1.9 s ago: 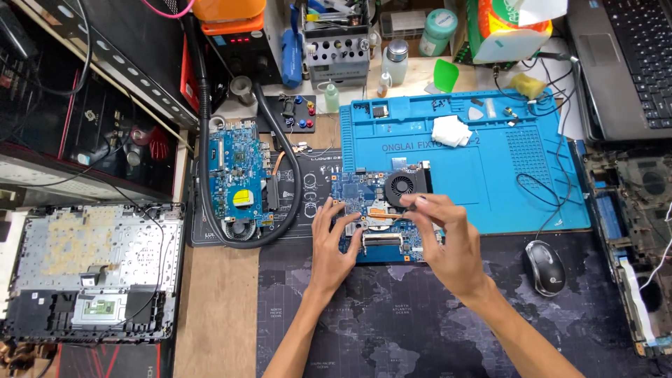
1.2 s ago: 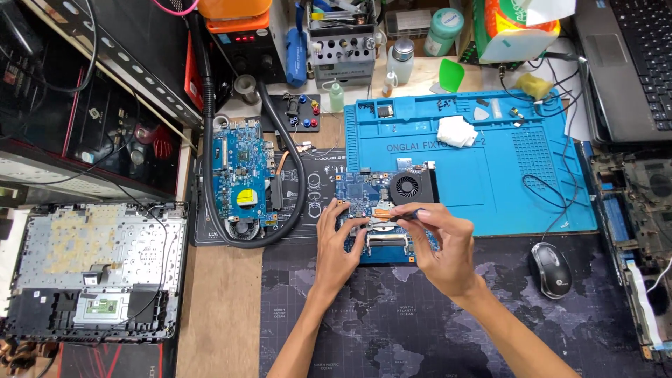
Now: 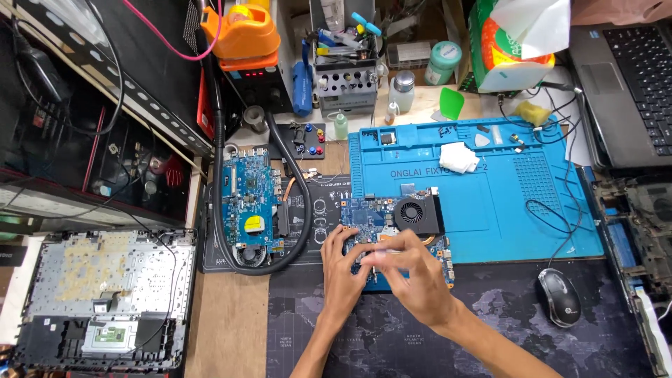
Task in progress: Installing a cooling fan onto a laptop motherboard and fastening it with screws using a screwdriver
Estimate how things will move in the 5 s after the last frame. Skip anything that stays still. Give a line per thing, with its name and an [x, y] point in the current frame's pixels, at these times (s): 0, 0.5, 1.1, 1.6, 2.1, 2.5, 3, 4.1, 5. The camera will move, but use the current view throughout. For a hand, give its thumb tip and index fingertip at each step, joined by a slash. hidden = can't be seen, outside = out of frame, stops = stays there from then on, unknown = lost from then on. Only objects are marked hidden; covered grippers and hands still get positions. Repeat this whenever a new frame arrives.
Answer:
small precision screwdriver: [376, 253] [379, 245] [381, 244] [440, 242] [436, 244] [429, 243] [433, 239] [423, 244] [428, 238]
left hand: [371, 254]/[375, 248] [376, 255]/[375, 250] [374, 257]/[373, 247] [405, 254]/[402, 247] [406, 252]/[401, 247] [406, 252]/[402, 249] [435, 254]/[431, 251] [423, 267]/[419, 230] [365, 230]/[365, 217]
right hand: [373, 265]/[375, 257] [390, 251]/[387, 243] [387, 255]/[388, 236] [443, 249]/[464, 234] [436, 257]/[453, 243] [427, 256]/[444, 243] [424, 253]/[448, 243] [416, 260]/[431, 250] [434, 248]/[437, 239]

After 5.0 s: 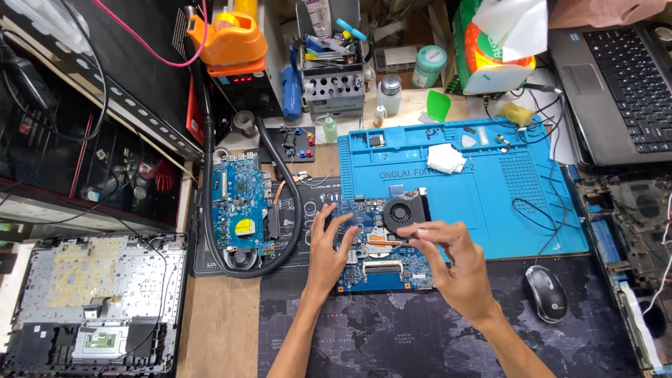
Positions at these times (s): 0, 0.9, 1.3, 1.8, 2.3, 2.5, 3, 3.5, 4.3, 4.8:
small precision screwdriver: [413, 235] [411, 241] [411, 233] [406, 248] [418, 243] [417, 246] [412, 249] [411, 241] [414, 238] [417, 233]
right hand: [418, 245]/[421, 235] [412, 253]/[418, 246] [415, 245]/[422, 233] [398, 263]/[414, 250] [410, 258]/[432, 243] [419, 255]/[427, 248] [404, 261]/[424, 252] [409, 255]/[422, 239] [421, 248]/[426, 238] [417, 249]/[429, 228]

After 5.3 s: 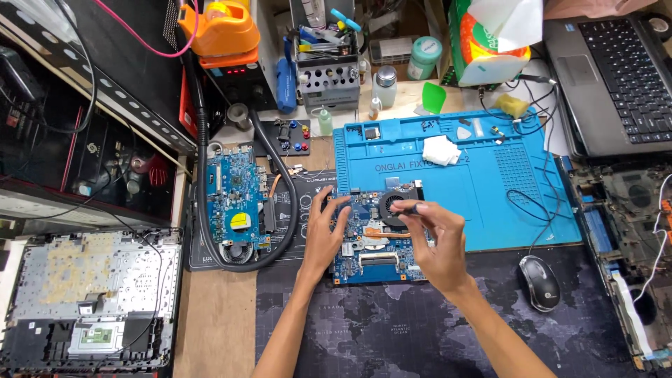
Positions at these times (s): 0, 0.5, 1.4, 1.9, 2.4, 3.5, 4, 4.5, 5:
small precision screwdriver: [405, 210] [385, 209] [375, 201] [382, 231] [369, 238] [370, 232] [361, 227] [365, 236] [363, 234]
right hand: [405, 216]/[420, 202] [390, 215]/[396, 202] [381, 209]/[382, 193] [378, 240]/[392, 225] [364, 255]/[376, 240] [375, 238]/[377, 228] [373, 239]/[364, 223] [364, 253]/[369, 229] [372, 245]/[370, 234]

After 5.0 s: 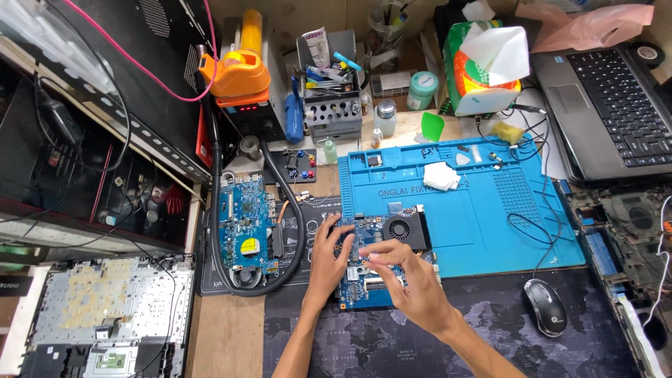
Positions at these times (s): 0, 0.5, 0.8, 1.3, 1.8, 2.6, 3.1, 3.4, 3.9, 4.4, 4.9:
right hand: [375, 269]/[373, 258] [361, 282]/[374, 264] [378, 269]/[373, 265] [369, 271]/[364, 269] [364, 278]/[369, 258] [376, 266]/[375, 260] [375, 263]/[371, 254] [371, 264]/[377, 255] [375, 261]/[374, 261] [366, 268]/[372, 252] [372, 263]/[374, 251]

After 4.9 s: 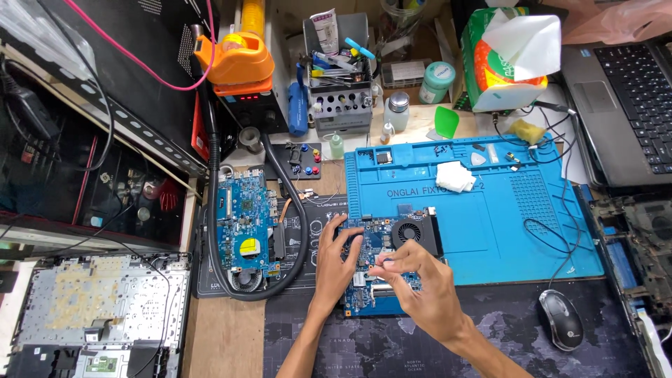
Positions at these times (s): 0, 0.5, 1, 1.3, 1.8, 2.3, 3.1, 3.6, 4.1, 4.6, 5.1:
blue laptop motherboard with black cooling fan: [393, 266] [393, 266] [393, 266] [393, 266] [393, 266] [393, 266] [393, 266] [394, 268] [373, 247] [391, 253] [389, 254]
small precision screwdriver: [382, 265] [384, 271] [382, 272] [379, 274] [384, 167] [327, 114] hidden hidden hidden hidden hidden
left hand: [358, 239]/[364, 230] [357, 238]/[363, 231] [358, 238]/[364, 231] [357, 238]/[363, 231] [357, 236]/[362, 229] [357, 236]/[361, 229] [345, 236]/[345, 224] [344, 250]/[345, 233] [328, 275]/[323, 248] [376, 326]/[376, 304] [381, 263]/[377, 217]
right hand: [383, 275]/[387, 264] [380, 284]/[393, 274] [384, 280]/[387, 274] [389, 282]/[383, 275] [373, 174]/[389, 167] [330, 121]/[328, 119] [438, 235]/[441, 225] [429, 245]/[436, 226] [419, 222]/[423, 198] [405, 223]/[405, 194] [402, 224]/[402, 189]

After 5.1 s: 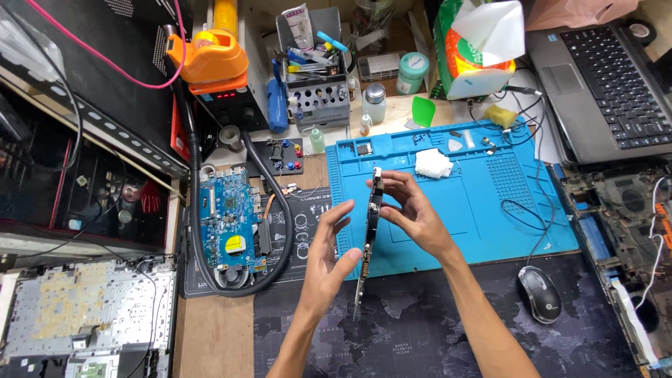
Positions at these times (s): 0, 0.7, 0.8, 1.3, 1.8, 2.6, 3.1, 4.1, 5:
blue laptop motherboard with black cooling fan: [369, 239] [374, 238] [374, 239] [376, 239] [373, 240] [369, 239] [364, 240] [358, 240] [413, 208]
left hand: [357, 246]/[353, 204] [375, 239]/[375, 203] [376, 241]/[377, 204] [378, 242]/[378, 204] [373, 241]/[374, 204] [368, 239]/[368, 202] [363, 238]/[363, 202] [354, 238]/[354, 201] [331, 229]/[334, 205]
right hand: [380, 210]/[378, 177] [386, 209]/[382, 199] [387, 208]/[385, 200] [386, 213]/[384, 206] [387, 209]/[386, 206] [383, 213]/[375, 203] [376, 219]/[370, 208] [360, 286]/[371, 220] [451, 239]/[454, 224]

